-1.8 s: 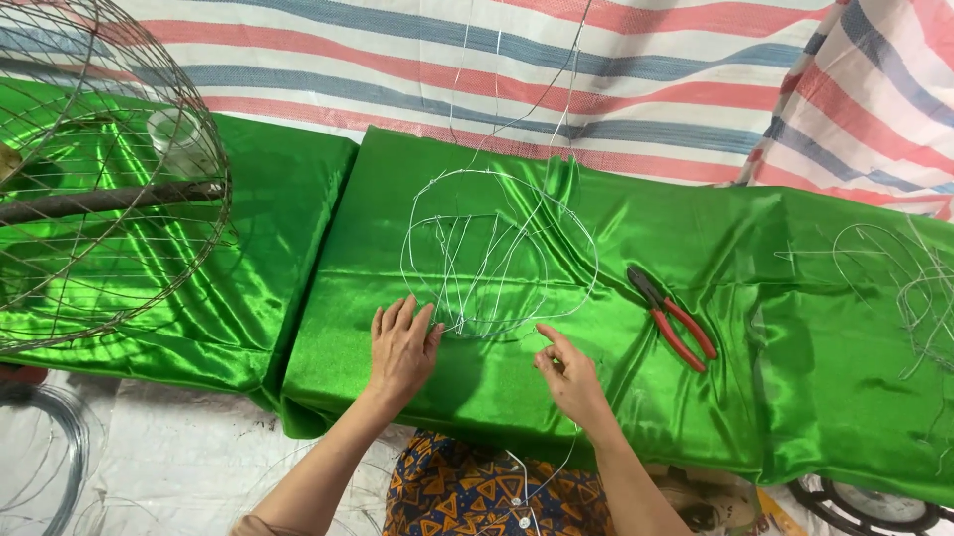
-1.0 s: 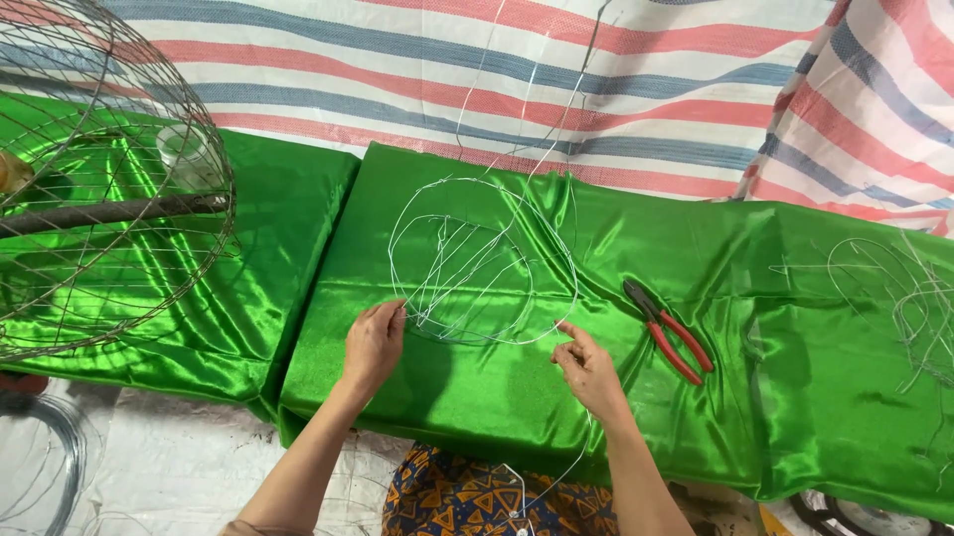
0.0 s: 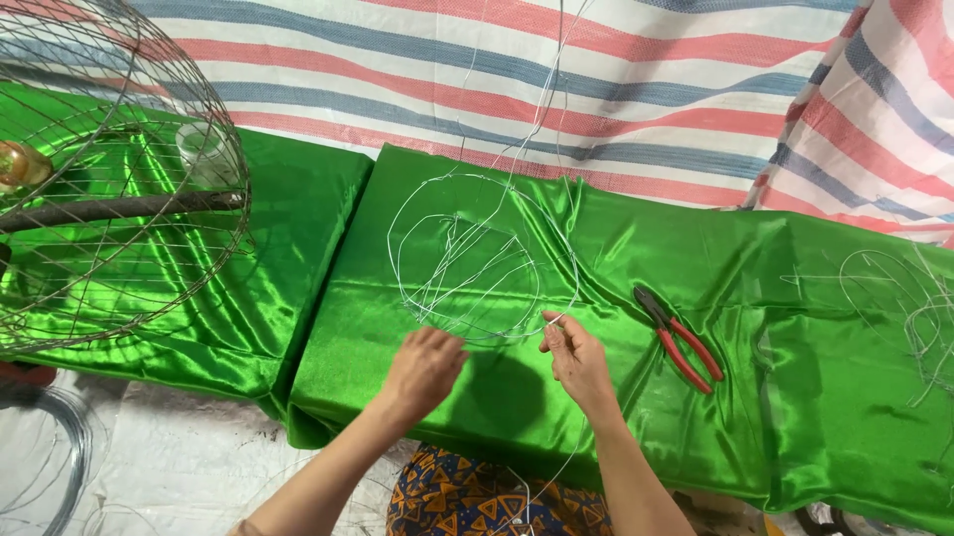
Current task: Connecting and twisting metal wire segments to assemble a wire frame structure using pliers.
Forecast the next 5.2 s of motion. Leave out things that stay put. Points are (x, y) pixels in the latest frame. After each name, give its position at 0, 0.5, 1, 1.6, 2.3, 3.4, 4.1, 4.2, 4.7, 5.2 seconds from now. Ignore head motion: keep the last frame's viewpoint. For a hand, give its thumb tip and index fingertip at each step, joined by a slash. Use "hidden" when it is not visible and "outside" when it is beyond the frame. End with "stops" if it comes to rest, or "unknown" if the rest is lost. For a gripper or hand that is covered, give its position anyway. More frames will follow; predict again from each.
round silver wire frame: (480, 261) (474, 257) (498, 255) (491, 256) (494, 256) (492, 261) (502, 267) stops
left hand: (464, 355)/(460, 349) (466, 340)/(470, 337) (495, 336)/(503, 331) (482, 335)/(491, 331) (497, 334)/(503, 332) (511, 333)/(516, 330) (505, 347)/(519, 343) (509, 352)/(526, 343) (518, 381)/(523, 350) (517, 360)/(499, 369)
right hand: (548, 328)/(543, 317) (536, 335)/(530, 321) (544, 340)/(534, 321) (541, 334)/(527, 318) (535, 332)/(519, 315) (538, 381)/(525, 368) (545, 358)/(532, 349) (543, 352)/(533, 340) (527, 346)/(520, 338) (521, 350)/(515, 347)

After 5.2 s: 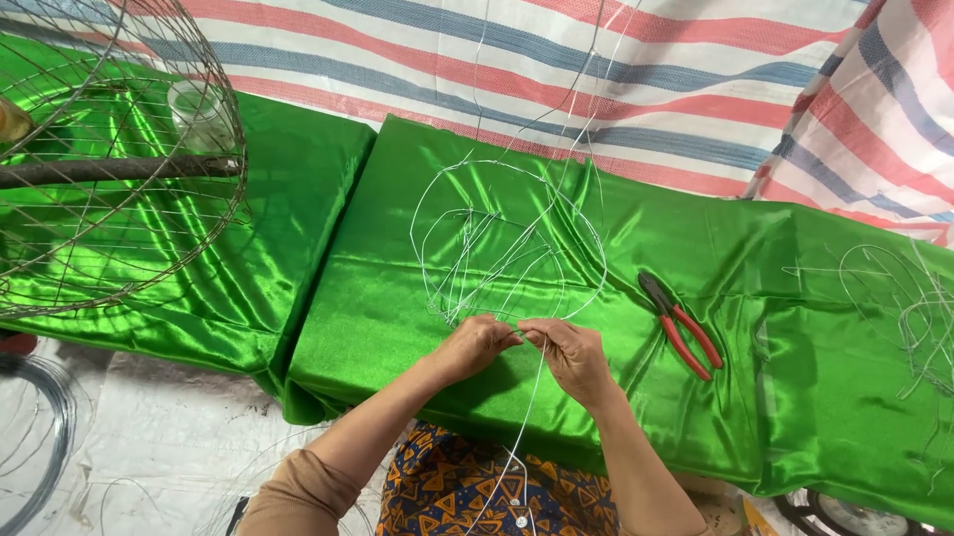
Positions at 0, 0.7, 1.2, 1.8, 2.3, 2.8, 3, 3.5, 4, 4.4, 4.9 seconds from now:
round silver wire frame: (505, 246) (510, 248) (506, 250) (519, 258) (541, 257) (556, 264) (549, 260) (563, 271) (574, 262) (568, 257) (570, 254)
left hand: (518, 341)/(499, 350) (516, 335)/(511, 334) (513, 341)/(509, 334) (515, 344)/(514, 323) (519, 328)/(519, 322) (520, 325)/(515, 320) (512, 325)/(507, 323) (496, 314)/(498, 319) (511, 307)/(512, 317) (513, 305)/(514, 315) (520, 306)/(521, 318)
right hand: (527, 331)/(521, 327) (533, 350)/(555, 322) (511, 341)/(517, 333) (517, 340)/(511, 336) (526, 345)/(512, 337) (524, 340)/(520, 330) (515, 337)/(514, 334) (523, 334)/(518, 333) (527, 336)/(524, 338) (532, 343)/(527, 343) (538, 363)/(527, 361)

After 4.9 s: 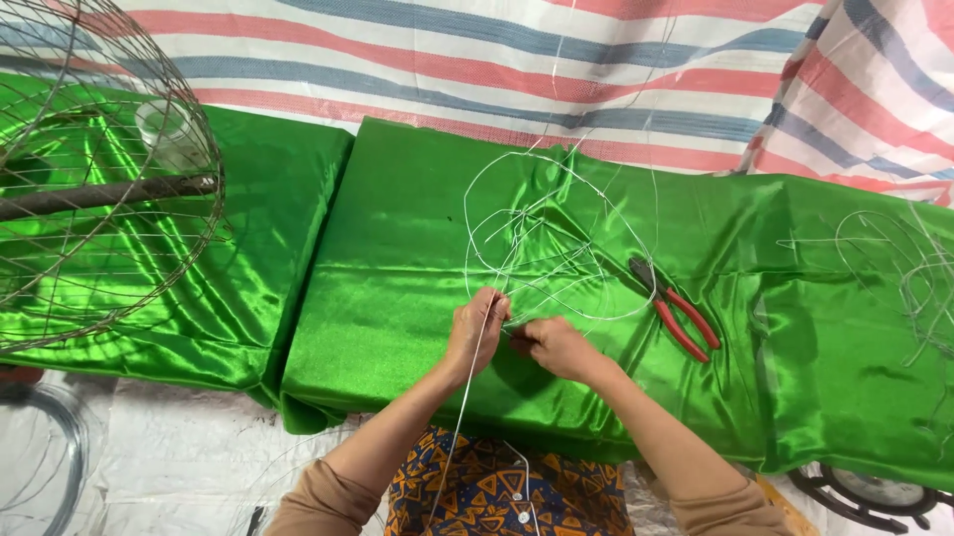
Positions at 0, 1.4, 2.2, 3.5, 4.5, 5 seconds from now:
left hand: (507, 300)/(509, 313) (510, 333)/(529, 319) (523, 305)/(520, 300) (530, 306)/(526, 303) outside/(449, 527) (466, 269)/(472, 271)
right hand: (529, 356)/(519, 355) (536, 361)/(540, 340) (536, 280)/(530, 286) (552, 368)/(552, 354) (503, 292)/(518, 292) (485, 290)/(500, 295)

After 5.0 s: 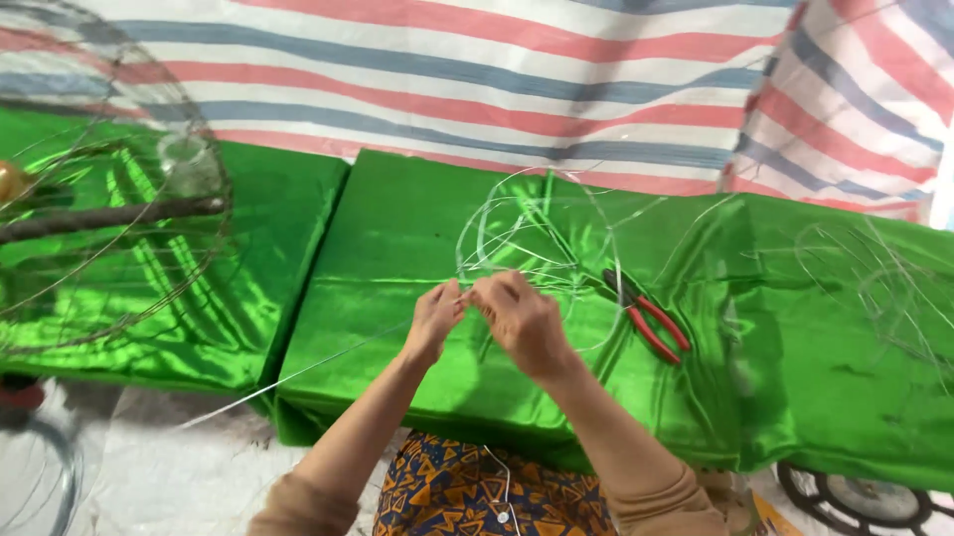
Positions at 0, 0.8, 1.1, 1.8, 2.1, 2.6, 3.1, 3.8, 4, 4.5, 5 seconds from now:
round silver wire frame: (535, 259) (536, 259) (529, 260) (533, 270) (521, 263) (515, 263) (519, 260) (510, 241) stops
left hand: (456, 282)/(463, 286) (465, 298)/(471, 303) (467, 301)/(472, 305) (462, 302)/(469, 306) (456, 299)/(464, 301) (466, 311)/(464, 307) (460, 309)/(455, 308) (493, 323)/(495, 301) (505, 330)/(498, 325) (467, 303)/(473, 304) (466, 291)/(472, 274)
right hand: (468, 291)/(481, 296) (556, 340)/(551, 348) (591, 328)/(577, 334) (601, 317)/(602, 313) (589, 316)/(593, 310) (581, 308)/(591, 306) (569, 328)/(565, 333) (530, 330)/(533, 328) (522, 329)/(525, 324) (520, 315)/(514, 312) (525, 319)/(519, 316)

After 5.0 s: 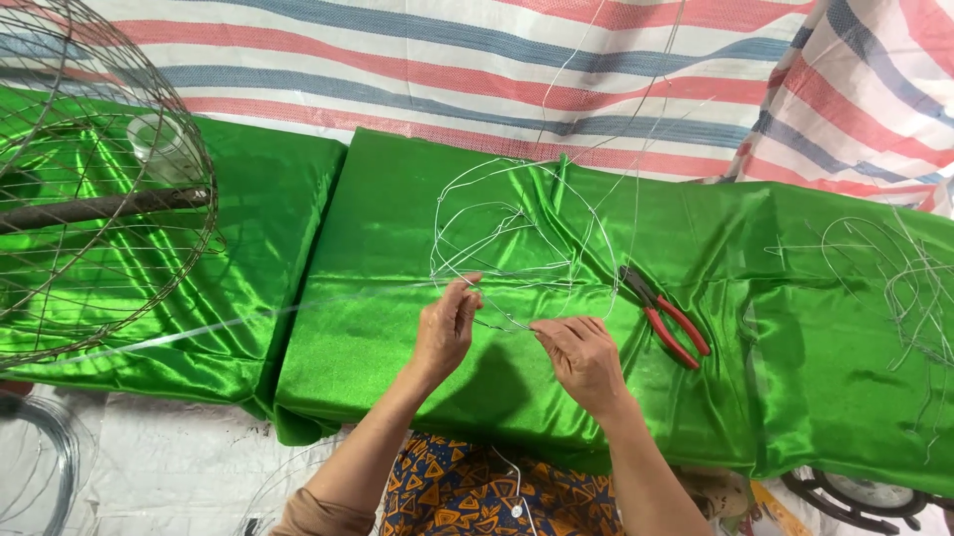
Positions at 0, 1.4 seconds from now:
round silver wire frame: (522, 246) (571, 270)
left hand: (473, 298)/(480, 279) (533, 326)/(538, 335)
right hand: (539, 331)/(533, 328) (551, 335)/(553, 334)

